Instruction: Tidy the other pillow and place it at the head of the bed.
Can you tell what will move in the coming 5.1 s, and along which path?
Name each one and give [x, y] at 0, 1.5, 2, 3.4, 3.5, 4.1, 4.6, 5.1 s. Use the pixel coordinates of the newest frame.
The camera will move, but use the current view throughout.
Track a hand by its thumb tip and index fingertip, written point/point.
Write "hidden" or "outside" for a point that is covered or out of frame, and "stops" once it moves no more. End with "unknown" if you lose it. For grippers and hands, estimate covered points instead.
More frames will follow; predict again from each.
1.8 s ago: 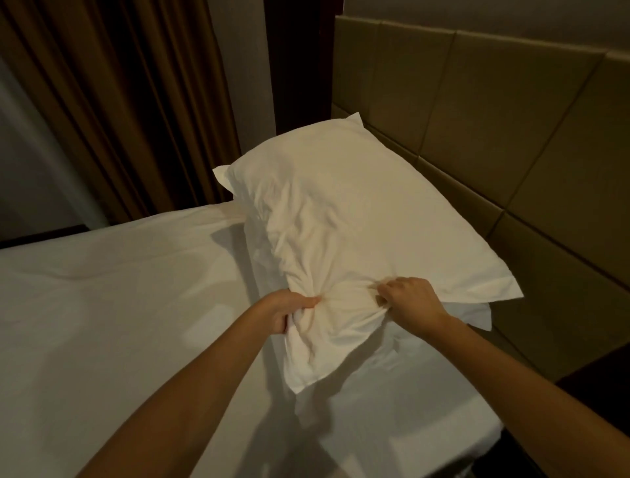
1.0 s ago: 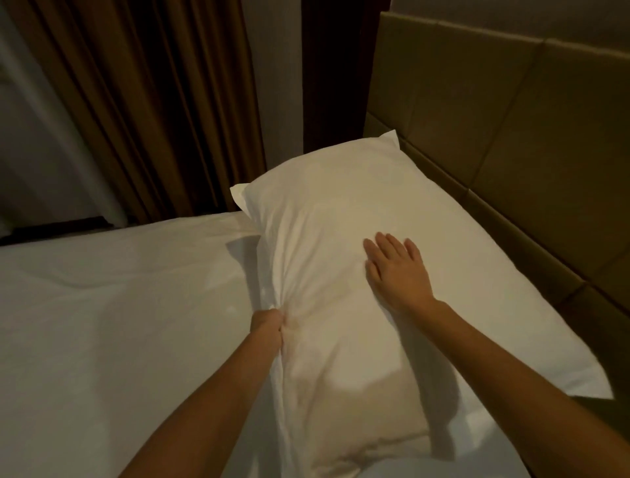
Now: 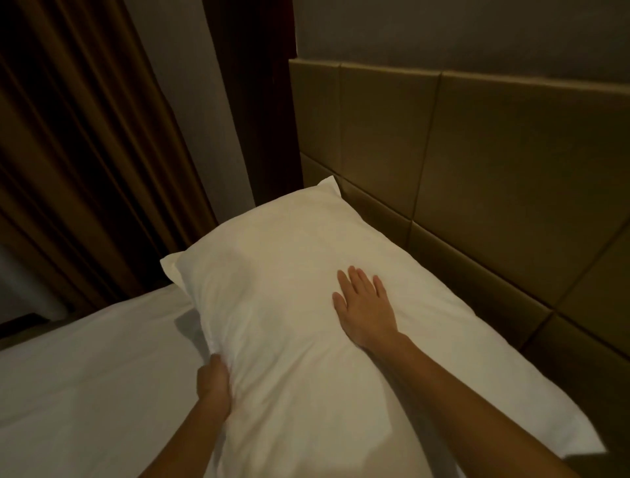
white pillow: [335, 335] [321, 305] [309, 299] [313, 302] stops
left hand: [218, 356]/[226, 369] [314, 281]/[307, 270] [318, 284]/[310, 266] [327, 286]/[321, 268] [328, 285]/[322, 269] [324, 286]/[317, 269] [326, 286]/[319, 270] [333, 288]/[328, 273]
right hand: [336, 292]/[341, 268] [346, 264]/[355, 248] [376, 246]/[395, 249] [387, 240]/[388, 244] [388, 237]/[390, 240] [382, 250]/[383, 250] [386, 249]/[386, 233] [381, 247]/[383, 250]

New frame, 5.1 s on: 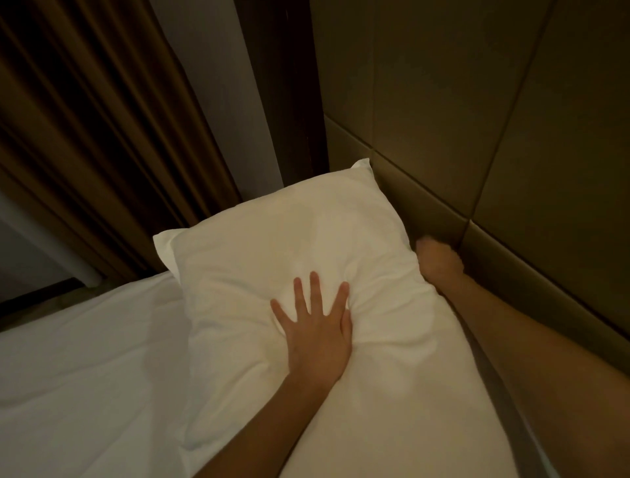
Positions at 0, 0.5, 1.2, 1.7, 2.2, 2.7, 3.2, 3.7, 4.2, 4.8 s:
white pillow: [320, 325] [315, 327] [321, 327] [322, 327] [323, 330] [322, 328] [332, 324] [372, 336] [428, 322] [436, 334]
left hand: [345, 312]/[342, 287] [348, 312]/[347, 297] [387, 395]/[378, 367] outside/[443, 457] outside/[416, 477] outside/[455, 440] outside/[447, 438] outside/[251, 452] outside outside
right hand: [419, 250]/[422, 251] [419, 273]/[430, 283] [471, 329]/[480, 344] [488, 349]/[490, 354] [526, 362]/[534, 367] [520, 372]/[511, 372] [533, 388]/[546, 383] [477, 432]/[493, 382] outside outside

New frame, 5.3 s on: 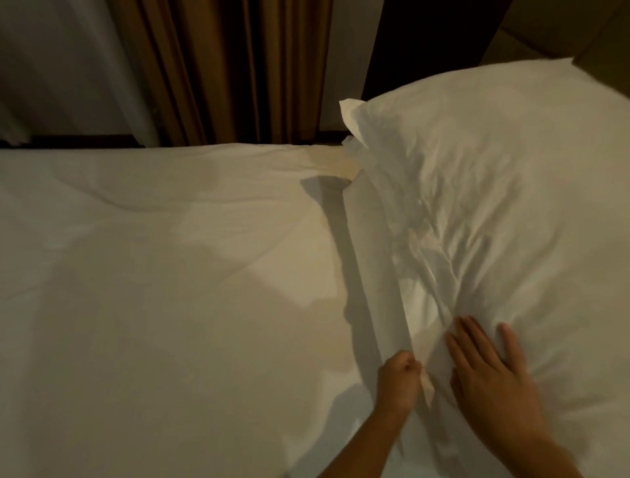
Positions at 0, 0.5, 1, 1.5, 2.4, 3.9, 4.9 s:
white pillow: [541, 232] [529, 249] [529, 249] [529, 249] [529, 249] hidden hidden
white bed sheet: [177, 310] [177, 310] [235, 443] [270, 444] [282, 440] [49, 396] outside
left hand: [416, 365]/[420, 373] [358, 469]/[350, 434] outside/[339, 459] outside outside outside outside
right hand: [464, 371]/[463, 339] [365, 438]/[363, 420] outside outside outside outside/[102, 440] outside

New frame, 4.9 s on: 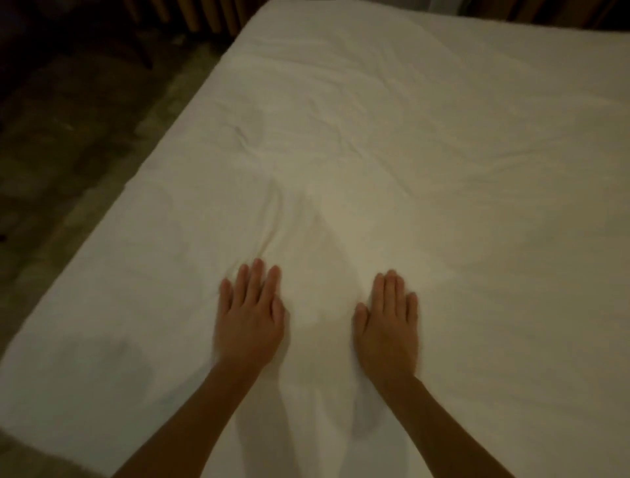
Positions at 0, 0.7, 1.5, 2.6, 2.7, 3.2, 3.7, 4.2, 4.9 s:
white bed sheet: [404, 227] [355, 208] [227, 225] [253, 158] [250, 151] [280, 125] [323, 94] [344, 66] [348, 42]
left hand: [274, 302]/[270, 276] [232, 290]/[236, 265] [95, 244]/[106, 223] [139, 215]/[139, 227] [138, 203]/[139, 217] [208, 127]/[232, 124] [238, 35]/[241, 22] [263, 19]/[267, 8] [317, 13]/[317, 30]
right hand: [366, 304]/[385, 281] [331, 293]/[360, 278] [74, 273]/[104, 253] [131, 199]/[154, 186] [180, 178]/[211, 176] [230, 172]/[256, 178] [264, 113]/[287, 115] [290, 76]/[309, 89] [311, 23]/[329, 36]

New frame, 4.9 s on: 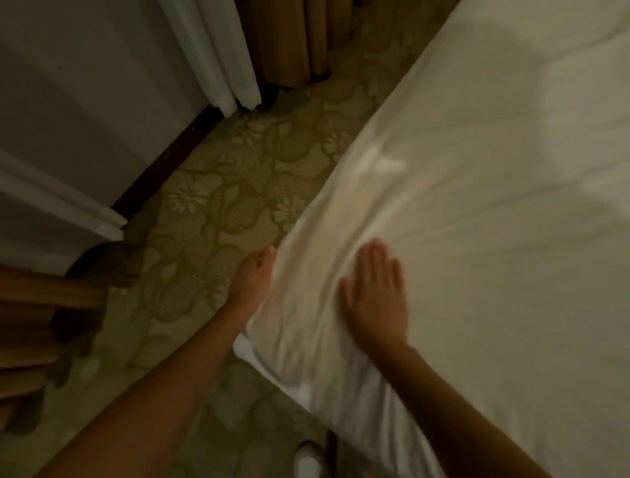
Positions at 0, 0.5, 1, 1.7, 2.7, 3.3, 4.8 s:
white bed sheet: [502, 246] [485, 205] [507, 162] [541, 120] outside outside outside
left hand: [269, 246]/[273, 255] [249, 252]/[249, 261] [258, 230]/[254, 233] [386, 105]/[393, 102] [518, 36]/[528, 30] outside outside
right hand: [348, 277]/[369, 253] [308, 247]/[319, 222] [279, 194]/[283, 173] [480, 160]/[514, 173] [545, 71]/[566, 83] [556, 7]/[575, 20] outside

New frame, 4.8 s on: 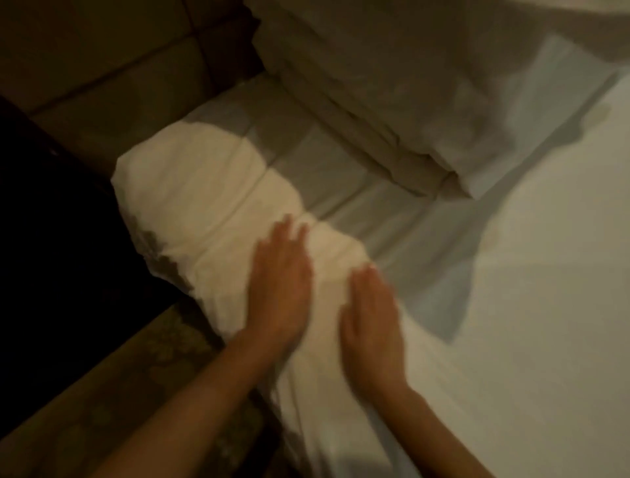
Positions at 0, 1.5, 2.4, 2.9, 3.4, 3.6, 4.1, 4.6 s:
white bed sheet: [492, 325] [291, 195] [293, 205] [300, 216] [304, 228] [298, 220] [288, 211] [294, 204]
left hand: [301, 263]/[299, 235] [166, 153]/[171, 142] [151, 142]/[153, 147] [145, 143]/[145, 150] [142, 162]/[136, 170] [132, 159]/[128, 163] [127, 159]/[132, 165] [196, 110]/[202, 114]
right hand: [349, 307]/[361, 271] [214, 168]/[217, 152] [184, 167]/[203, 158] [182, 168]/[201, 160] [180, 173]/[197, 165] [180, 174]/[198, 165] [175, 171]/[194, 163] [238, 149]/[251, 132]

